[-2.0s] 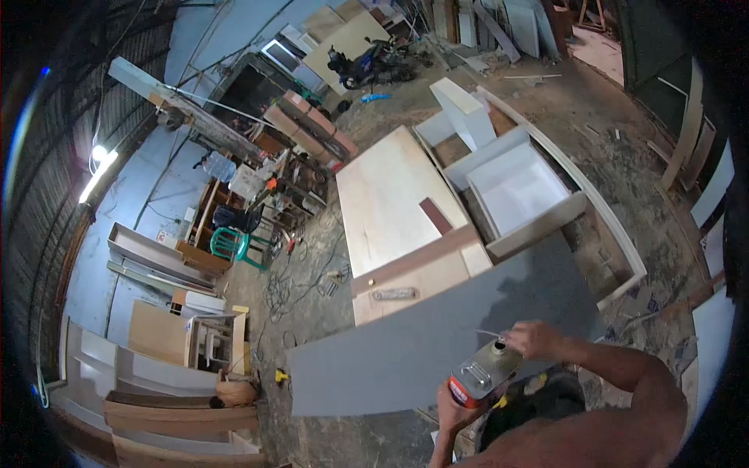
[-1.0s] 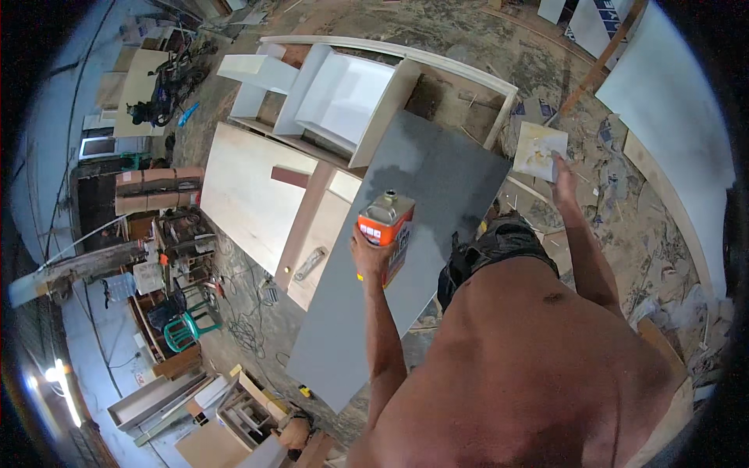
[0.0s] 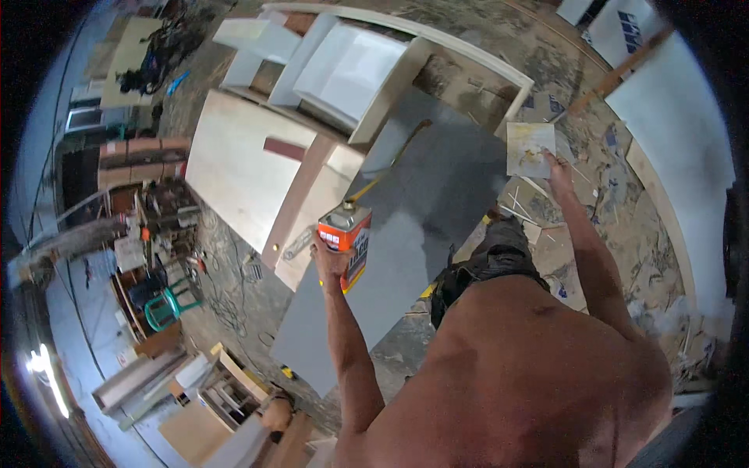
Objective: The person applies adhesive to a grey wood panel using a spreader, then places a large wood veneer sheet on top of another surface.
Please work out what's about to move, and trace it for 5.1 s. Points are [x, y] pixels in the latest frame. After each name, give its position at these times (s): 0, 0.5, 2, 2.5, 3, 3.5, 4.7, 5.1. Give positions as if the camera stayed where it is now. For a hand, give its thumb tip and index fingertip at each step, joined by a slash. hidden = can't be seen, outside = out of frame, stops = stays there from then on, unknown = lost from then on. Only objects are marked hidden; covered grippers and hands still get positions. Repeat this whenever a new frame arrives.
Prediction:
orange and silver glue can: [345, 240] [303, 337] [281, 212] [292, 211] stops
white square spreader: [530, 150] [319, 288] [412, 122] [426, 119] [429, 109] [421, 99] [416, 94] [419, 82]
left hand: [353, 248]/[317, 229] [314, 351]/[286, 341] [295, 234]/[279, 235] [437, 198]/[402, 194] stops
right hand: [543, 152]/[539, 150] [330, 291]/[321, 284] [421, 126]/[409, 124] [441, 121]/[428, 122] [444, 117]/[425, 116] [435, 103]/[419, 103] [433, 95]/[418, 99] [437, 81]/[420, 87]

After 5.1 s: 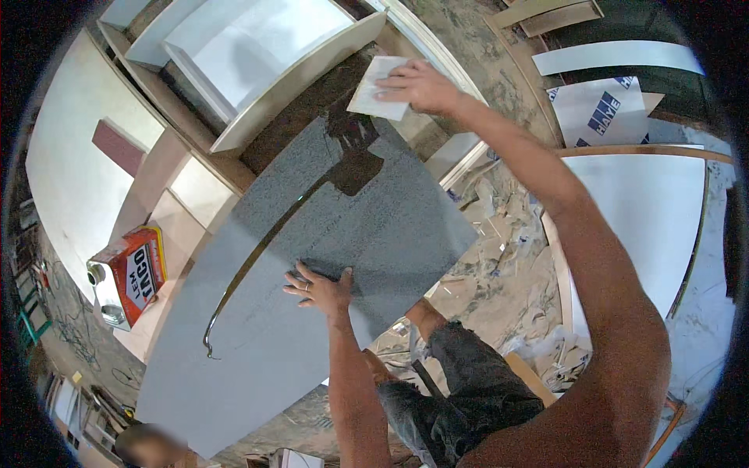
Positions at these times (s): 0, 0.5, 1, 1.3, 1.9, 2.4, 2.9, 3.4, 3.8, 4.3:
white square spreader: [383, 88] [372, 109] [362, 110] [361, 114] [394, 152] [485, 243] [469, 218] [351, 167] [345, 146] [332, 130]
right hand: [412, 98]/[381, 97] [395, 123]/[367, 118] [387, 129]/[364, 117] [384, 126]/[362, 115] [418, 155]/[398, 155] [500, 259]/[488, 256] [504, 226]/[477, 213] [361, 182]/[338, 176] [355, 159]/[334, 154] [350, 148]/[328, 142]

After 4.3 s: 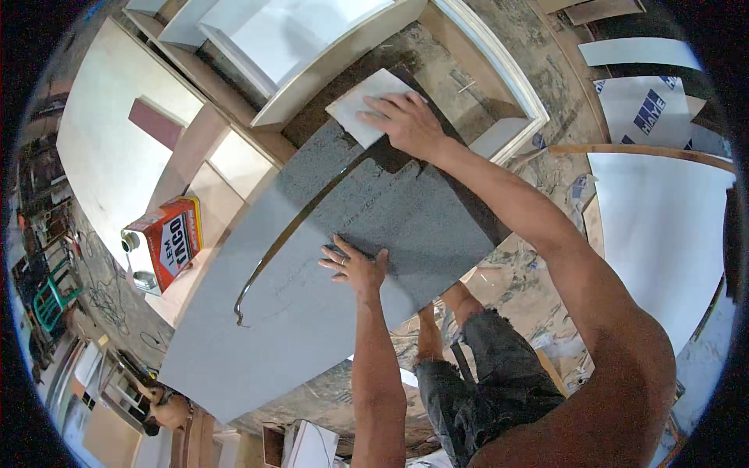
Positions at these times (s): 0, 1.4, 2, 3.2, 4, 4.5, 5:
white square spreader: [367, 108] [374, 136] [500, 283] [435, 168] [416, 142] [347, 134] [498, 284]
left hand: [386, 255]/[332, 239] [386, 253]/[333, 238] [381, 246]/[329, 231] [314, 77]/[321, 103] [389, 272]/[368, 242] [376, 303]/[331, 286] [381, 296]/[336, 279]
right hand: [386, 127]/[363, 120] [398, 137]/[386, 135] [525, 293]/[511, 284] [457, 188]/[436, 164] [442, 160]/[423, 138] [375, 134]/[355, 130] [513, 290]/[503, 282]

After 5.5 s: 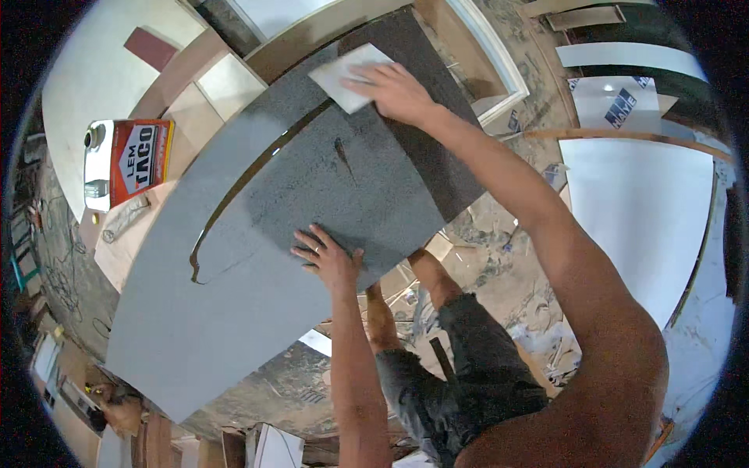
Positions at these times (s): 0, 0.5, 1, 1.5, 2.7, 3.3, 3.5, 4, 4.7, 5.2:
white square spreader: [351, 77] [344, 77] [318, 64] [359, 124] [308, 101] [286, 110] [293, 89] [287, 105] [436, 249] [279, 136]
left hand: [359, 252]/[308, 226] [359, 257]/[308, 234] [359, 256]/[306, 233] [355, 252]/[303, 227] [362, 255]/[311, 232] [362, 256]/[310, 234] [355, 259]/[303, 237] [360, 251]/[308, 228] [337, 255]/[297, 234] [338, 262]/[287, 247]
right hand: [381, 101]/[349, 92] [362, 96]/[338, 88] [337, 69]/[332, 68] [383, 130]/[369, 128] [330, 115]/[305, 107] [298, 115]/[292, 109] [301, 104]/[290, 100] [299, 104]/[291, 100] [457, 252]/[440, 242] [297, 148]/[275, 139]

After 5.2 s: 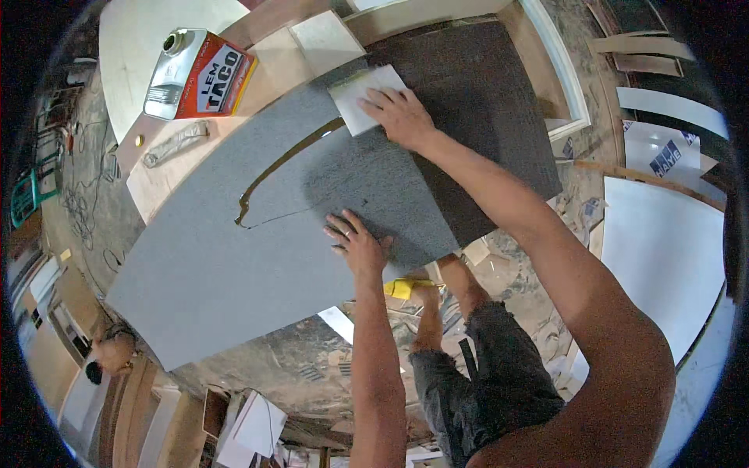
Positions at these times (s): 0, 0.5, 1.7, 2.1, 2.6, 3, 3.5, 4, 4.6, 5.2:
white square spreader: [367, 99] [356, 91] [430, 226] [421, 240] [319, 139] [316, 107] [363, 212] [338, 57] [297, 73] [333, 186]
left hand: [389, 239]/[342, 212] [383, 246]/[336, 220] [385, 242]/[339, 215] [352, 244]/[314, 217] [341, 267]/[295, 256] [345, 266]/[299, 256] [360, 263]/[315, 248] [344, 271]/[298, 257] stops
right hand: [382, 116]/[362, 102] [370, 103]/[350, 90] [444, 237]/[427, 229] [448, 253]/[424, 242] [332, 148]/[311, 137] [330, 125]/[307, 114] [377, 231]/[361, 222] [318, 34]/[331, 37] [272, 55]/[284, 53] [357, 186]/[346, 178]

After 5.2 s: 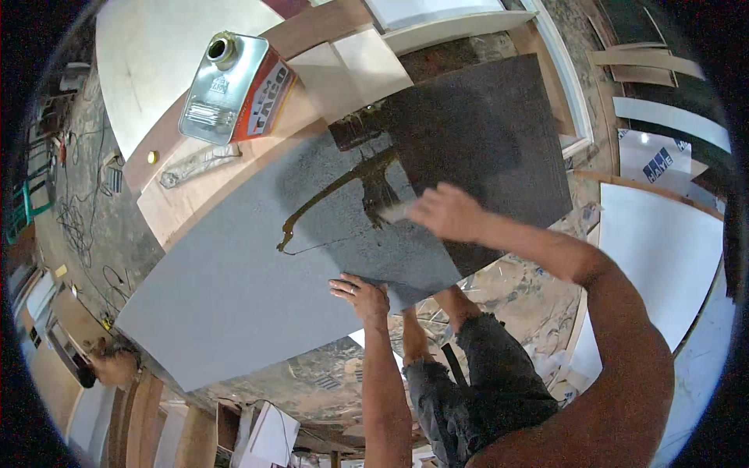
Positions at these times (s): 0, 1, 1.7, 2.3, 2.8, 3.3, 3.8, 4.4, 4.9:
white square spreader: [398, 212] [511, 99] [534, 68] [396, 94] [409, 205] [459, 290] [340, 167] [336, 161] [337, 157]
left hand: [383, 286]/[343, 276] [380, 284]/[339, 272] [383, 285]/[341, 275] [387, 281]/[344, 273] [382, 272]/[339, 264] [369, 285]/[336, 265] [334, 291]/[277, 284] [333, 296]/[275, 289] unknown
right hand: [421, 213]/[411, 205] [520, 116]/[514, 107] [522, 73]/[521, 70] [402, 102]/[396, 95] [436, 213]/[412, 206] [470, 300]/[467, 289] [349, 182]/[325, 173] [344, 180]/[322, 170] [338, 174]/[316, 164]

